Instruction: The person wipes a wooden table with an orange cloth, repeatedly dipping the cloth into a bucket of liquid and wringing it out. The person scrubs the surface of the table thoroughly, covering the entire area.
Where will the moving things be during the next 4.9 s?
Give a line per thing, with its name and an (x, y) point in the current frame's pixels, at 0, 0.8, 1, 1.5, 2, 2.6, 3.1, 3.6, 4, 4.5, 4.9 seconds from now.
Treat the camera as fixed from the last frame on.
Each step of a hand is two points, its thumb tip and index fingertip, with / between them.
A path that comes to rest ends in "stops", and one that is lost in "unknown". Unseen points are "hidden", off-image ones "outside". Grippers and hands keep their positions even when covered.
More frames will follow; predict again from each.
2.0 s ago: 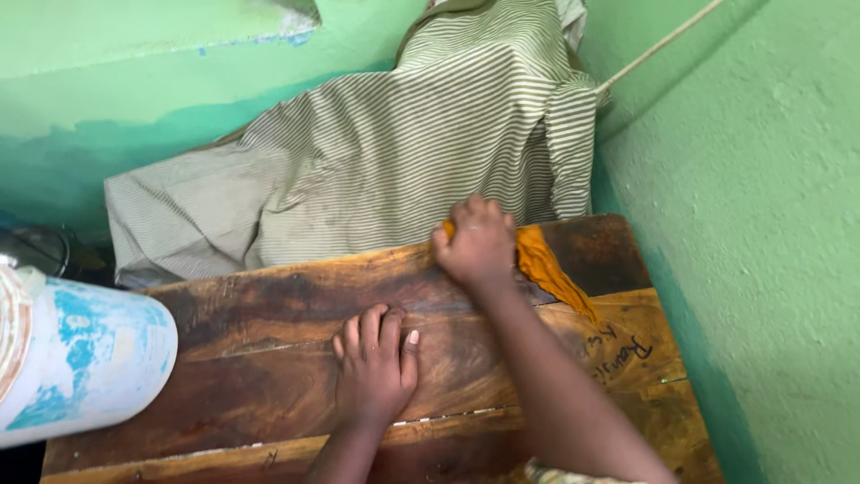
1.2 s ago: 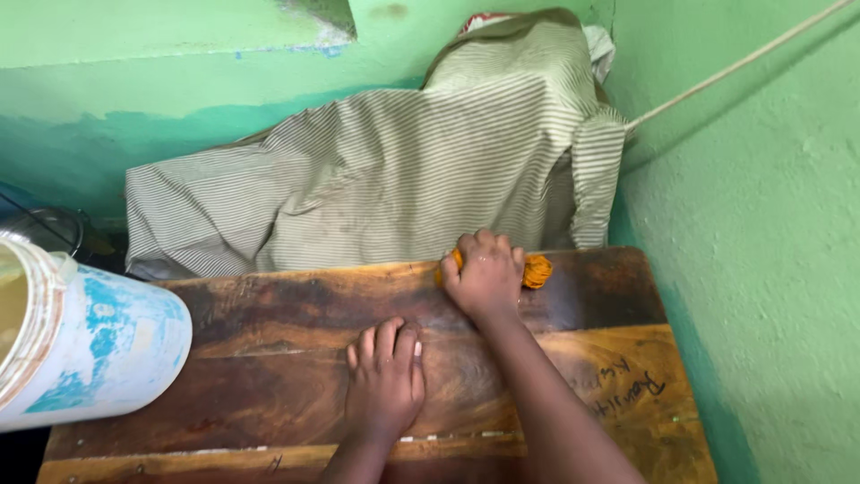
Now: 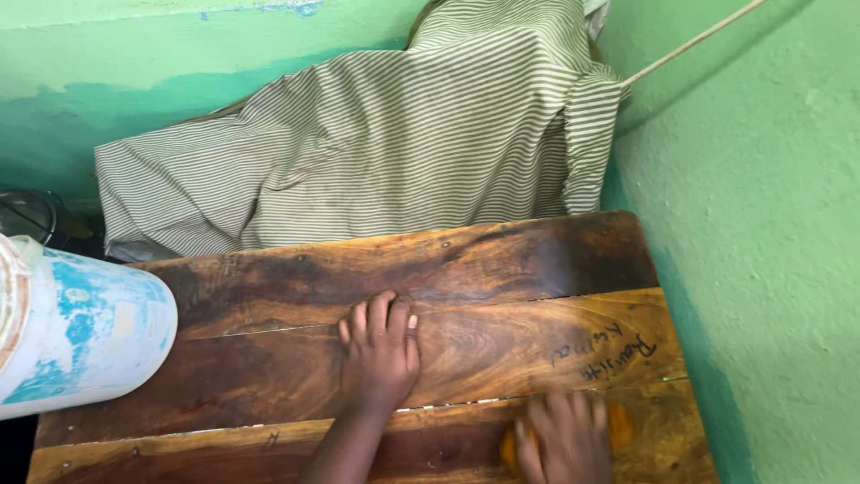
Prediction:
orange cloth: (567, 433) (533, 337) (533, 337) (545, 340) outside (263, 387) (311, 294) (535, 373) (383, 273) (214, 280) (347, 268)
left hand: (412, 322)/(408, 302) (419, 323)/(413, 305) (424, 326)/(415, 310) (562, 356)/(541, 313) outside (260, 362)/(278, 339) (307, 282)/(312, 270) (528, 357)/(530, 347) (396, 294)/(394, 273) (256, 307)/(235, 282) (418, 285)/(414, 266)
right hand: (513, 428)/(520, 396) outside outside outside outside (321, 363)/(311, 343) (363, 310)/(346, 271) (557, 388)/(557, 353) (431, 292)/(420, 253) (267, 288)/(249, 262) (450, 290)/(438, 262)

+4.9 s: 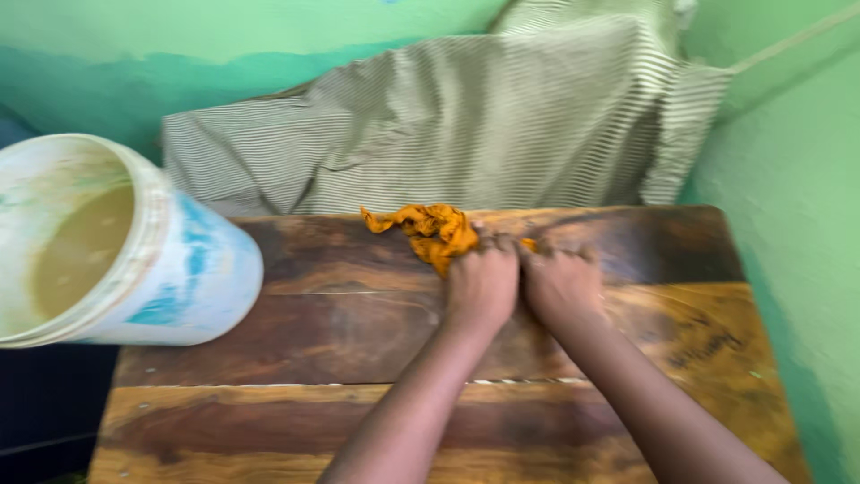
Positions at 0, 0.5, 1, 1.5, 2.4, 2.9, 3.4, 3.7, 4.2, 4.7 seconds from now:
orange cloth: (441, 234) (684, 388) (648, 353) (653, 249) outside (444, 340) (457, 343) (350, 452) outside outside
left hand: (497, 259)/(493, 241) (613, 368)/(602, 345) (597, 436)/(599, 360) (603, 267)/(610, 222) outside (445, 335)/(439, 276) (471, 328)/(469, 273) (394, 402)/(391, 341) (316, 469)/(307, 405) (659, 422)/(672, 365)
right hand: (527, 266)/(514, 240) (700, 431)/(711, 383) (593, 431)/(613, 355) (623, 272)/(623, 227) outside (453, 343)/(456, 289) (474, 337)/(479, 284) (395, 414)/(404, 358) outside/(321, 443) (699, 445)/(692, 404)

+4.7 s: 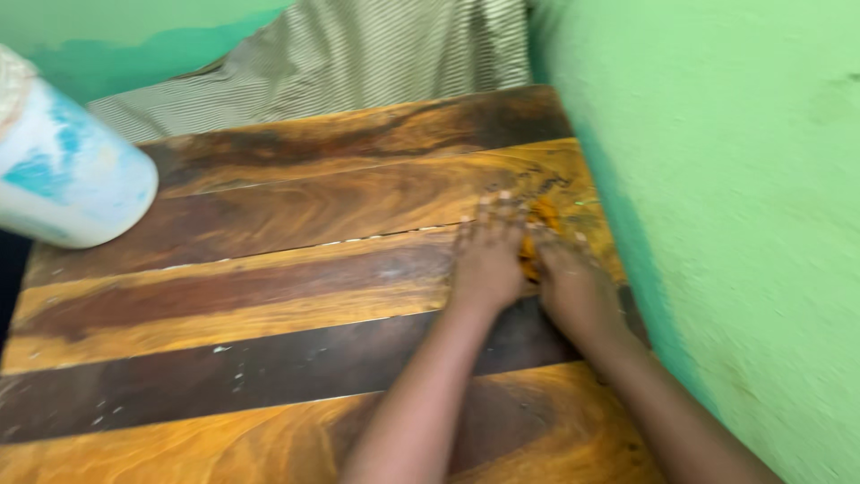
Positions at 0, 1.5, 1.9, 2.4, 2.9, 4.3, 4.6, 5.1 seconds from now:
orange cloth: (535, 239) (293, 402) (537, 360) (458, 405) (329, 439) (127, 468) (102, 483) (381, 423)
left hand: (513, 254)/(521, 204) (266, 423)/(287, 366) (518, 361)/(537, 322) (416, 449)/(432, 403) (308, 481)/(305, 421) outside/(101, 478) outside (363, 435)/(369, 424)
right hand: (544, 267)/(536, 232) (302, 447)/(293, 402) (540, 402)/(545, 361) (481, 444)/(475, 399) (380, 475)/(336, 430) outside/(157, 451) outside/(120, 480) (404, 456)/(382, 420)

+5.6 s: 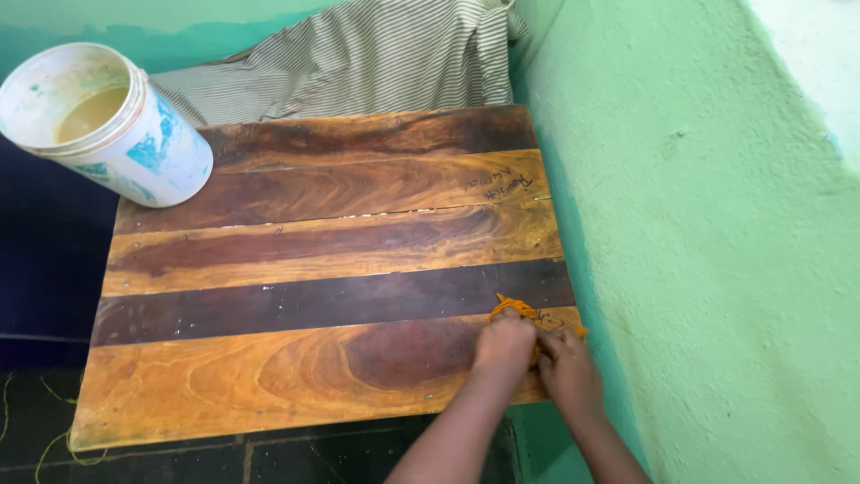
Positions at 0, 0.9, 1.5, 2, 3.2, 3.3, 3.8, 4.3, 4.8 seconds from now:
orange cloth: (532, 323) (220, 325) (168, 330) (481, 284) (146, 274) (152, 278) (362, 246) (534, 243) (486, 237)
left hand: (514, 343)/(517, 335) (190, 339)/(206, 321) (142, 339)/(160, 324) (464, 279)/(468, 280) (122, 292)/(132, 277) (126, 290)/(138, 276) (342, 238)/(352, 236) (521, 228)/(526, 229) (459, 234)/(472, 230)
right hand: (545, 361)/(537, 332) (247, 339)/(231, 316) (199, 339)/(182, 318) (489, 308)/(488, 278) (181, 286)/(168, 262) (184, 292)/(174, 269) (381, 266)/(381, 241) (538, 266)/(551, 246) (500, 263)/(506, 236)

